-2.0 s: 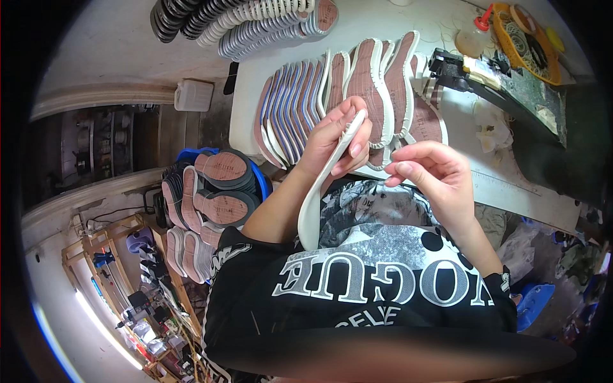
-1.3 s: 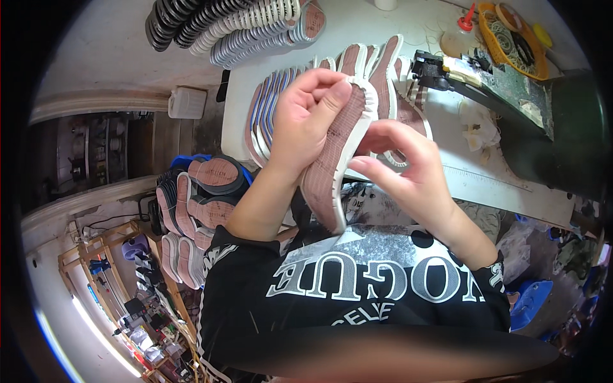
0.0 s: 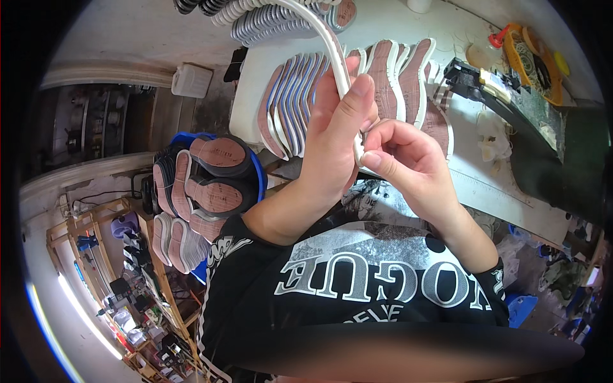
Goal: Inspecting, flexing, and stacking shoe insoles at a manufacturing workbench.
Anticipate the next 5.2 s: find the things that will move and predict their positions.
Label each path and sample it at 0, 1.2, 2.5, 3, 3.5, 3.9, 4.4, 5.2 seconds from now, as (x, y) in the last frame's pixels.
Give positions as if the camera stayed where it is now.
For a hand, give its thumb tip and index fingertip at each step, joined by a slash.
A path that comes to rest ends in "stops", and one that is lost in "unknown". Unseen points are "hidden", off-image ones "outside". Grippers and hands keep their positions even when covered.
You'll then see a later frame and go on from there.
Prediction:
pink insole with white edging: (337, 62) (380, 55) (512, 60) (403, 103) (381, 77) stops
pink insole with white edging: (267, 113) (267, 113) (267, 113) (267, 113) (267, 113) (261, 105) (391, 50) (469, 92)
left hand: (362, 79)/(359, 61) (324, 75)/(350, 68) (358, 55)/(362, 30) (389, 96)/(405, 99) (281, 79)/(271, 75) (272, 102)/(252, 102) (400, 97)/(368, 41) (462, 97)/(461, 81)
right hand: (367, 160)/(365, 154) (385, 146)/(386, 143) (481, 129)/(467, 106) (450, 166)/(442, 168) (426, 135)/(415, 130) (432, 104)/(415, 101) (454, 118)/(439, 104) (479, 128)/(421, 100)

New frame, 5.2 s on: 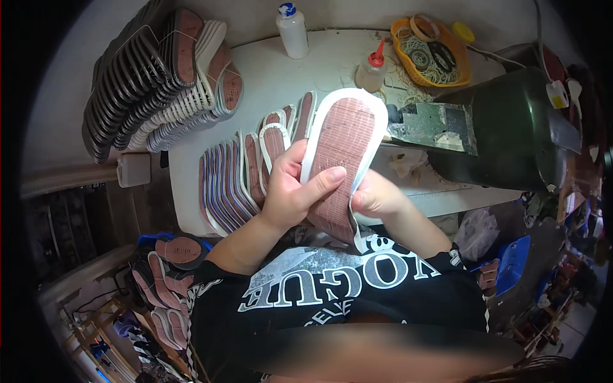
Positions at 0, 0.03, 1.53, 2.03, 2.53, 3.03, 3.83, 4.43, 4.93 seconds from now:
pink insole with white edging: (340, 168) (337, 166) (349, 135) (338, 125) (332, 122) (320, 127) (349, 189) (347, 162) (356, 130)
left hand: (339, 171)/(339, 150) (337, 171)/(337, 150) (348, 92)/(330, 84) (338, 78)/(318, 82) (333, 134)/(337, 104) (332, 124)/(303, 104) (351, 150)/(325, 172) (335, 124)/(315, 143) (336, 96)/(321, 54)
right hand: (357, 193)/(314, 177) (354, 194)/(317, 181) (358, 187)/(348, 180) (343, 189)/(325, 190) (346, 158)/(323, 162) (356, 144)/(329, 146) (343, 193)/(334, 176) (337, 227)/(328, 221) (347, 175)/(334, 181)

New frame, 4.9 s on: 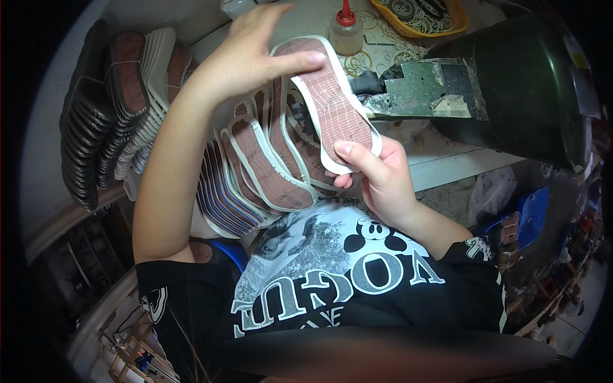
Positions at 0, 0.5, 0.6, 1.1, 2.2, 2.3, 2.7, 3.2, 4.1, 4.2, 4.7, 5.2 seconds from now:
pink insole with white edging: (328, 101) (324, 108) (320, 110) (308, 108) (352, 136) (350, 130) (257, 134) (244, 216) (251, 187) (255, 180) (275, 179) (299, 173)
left hand: (316, 66)/(294, 28) (326, 107)/(300, 73) (327, 108)/(299, 79) (316, 102)/(294, 100) (347, 89)/(306, 128) (343, 80)/(303, 118) (224, 111)/(241, 88) (202, 182)/(236, 153) (264, 193)/(233, 166) (275, 191)/(234, 159) (286, 187)/(261, 161) (305, 186)/(289, 154)
right hand: (342, 145)/(332, 153) (344, 136)/(323, 137) (347, 133)/(324, 135) (344, 118)/(319, 123) (391, 161)/(379, 162) (384, 150)/(372, 152) (304, 192)/(301, 179) (299, 250)/(284, 226) (271, 171)/(272, 156) (276, 167)/(277, 153) (298, 158)/(304, 159) (331, 151)/(344, 160)

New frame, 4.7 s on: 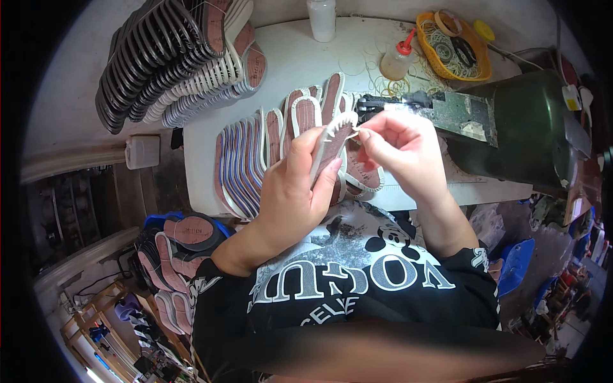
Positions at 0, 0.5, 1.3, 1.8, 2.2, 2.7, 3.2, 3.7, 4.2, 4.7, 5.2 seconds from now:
pink insole with white edging: (306, 123) (306, 123) (306, 123) (306, 123) (306, 123) (306, 123) (306, 123) (317, 154) (310, 144) stops
pink insole with white edging: (330, 151) (350, 153) (358, 155) (394, 141) (345, 138) (347, 157) (333, 155) (381, 172) (357, 177) (364, 199) (352, 167)
left hand: (335, 163)/(327, 130) (352, 167)/(347, 134) (381, 125)/(377, 140) (395, 109)/(381, 140) (334, 101)/(354, 111) (361, 112)/(379, 133) (321, 125)/(337, 126) (324, 164)/(298, 144) (316, 140)/(318, 127) (363, 190)/(375, 144) (361, 180)/(357, 134)
right hand: (360, 137)/(359, 141) (383, 141)/(389, 152) (387, 149)/(370, 164) (413, 152)/(401, 162) (351, 180)/(347, 183) (371, 128)/(382, 146) (339, 182)/(336, 149) (397, 181)/(388, 160) (369, 197)/(365, 178) (370, 177)/(374, 162) (369, 160)/(378, 152)

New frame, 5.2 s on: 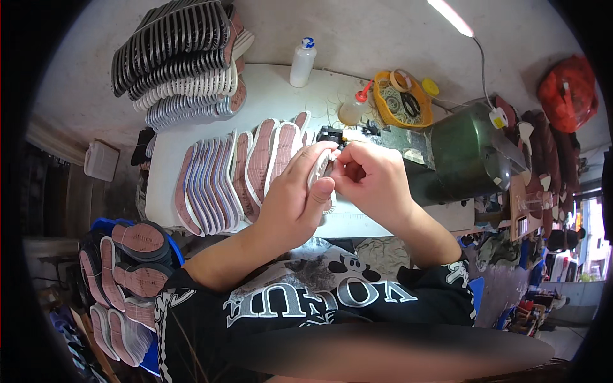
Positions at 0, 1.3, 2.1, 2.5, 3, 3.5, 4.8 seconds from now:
pink insole with white edging: (323, 177) (229, 179) (232, 182) (219, 164) (243, 156) (266, 164) (272, 168)
white glue bottle with blue cap: (303, 62) (303, 62) (303, 62) (311, 66) (283, 76) (278, 77) (286, 71)
left hand: (336, 182)/(329, 150) (231, 173)/(240, 153) (227, 151)/(253, 157) (201, 135)/(231, 135) (213, 122)/(255, 129) (228, 121)/(275, 125) (231, 124)/(281, 131)
right hand: (336, 174)/(345, 168) (256, 145)/(260, 140) (264, 146)/(270, 136) (312, 68)/(331, 62) (296, 98)/(287, 69) (300, 100)/(271, 71) (298, 90)/(271, 74)

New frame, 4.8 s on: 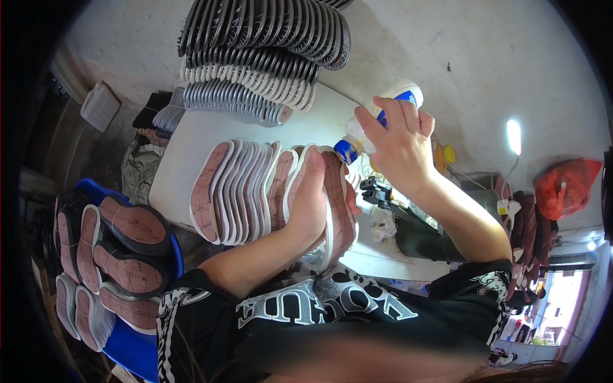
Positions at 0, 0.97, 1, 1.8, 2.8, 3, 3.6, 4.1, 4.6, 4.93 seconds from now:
pink insole with white edging: (335, 209) (338, 210) (338, 211) (265, 211) (316, 221) (337, 230) (342, 252) (341, 256) (347, 256) (343, 247)
white glue bottle with blue cap: (378, 123) (371, 129) (368, 131) (353, 105) (372, 101) stops
left hand: (309, 151)/(349, 174) (311, 152)/(351, 172) (310, 152)/(351, 172) (230, 147)/(269, 148) (279, 164)/(320, 173) (305, 171)/(342, 184) (352, 203)/(349, 192) (348, 204)/(349, 197) (352, 228)/(357, 201) (330, 201)/(332, 167)
right hand: (375, 141)/(363, 118) (369, 151)/(366, 112) (368, 152)/(365, 113) (352, 111)/(368, 96) (370, 242)/(355, 248) (355, 253)/(351, 262) (352, 276)/(357, 281) (351, 281)/(357, 285) (356, 283)/(360, 286) (355, 279)/(360, 281)

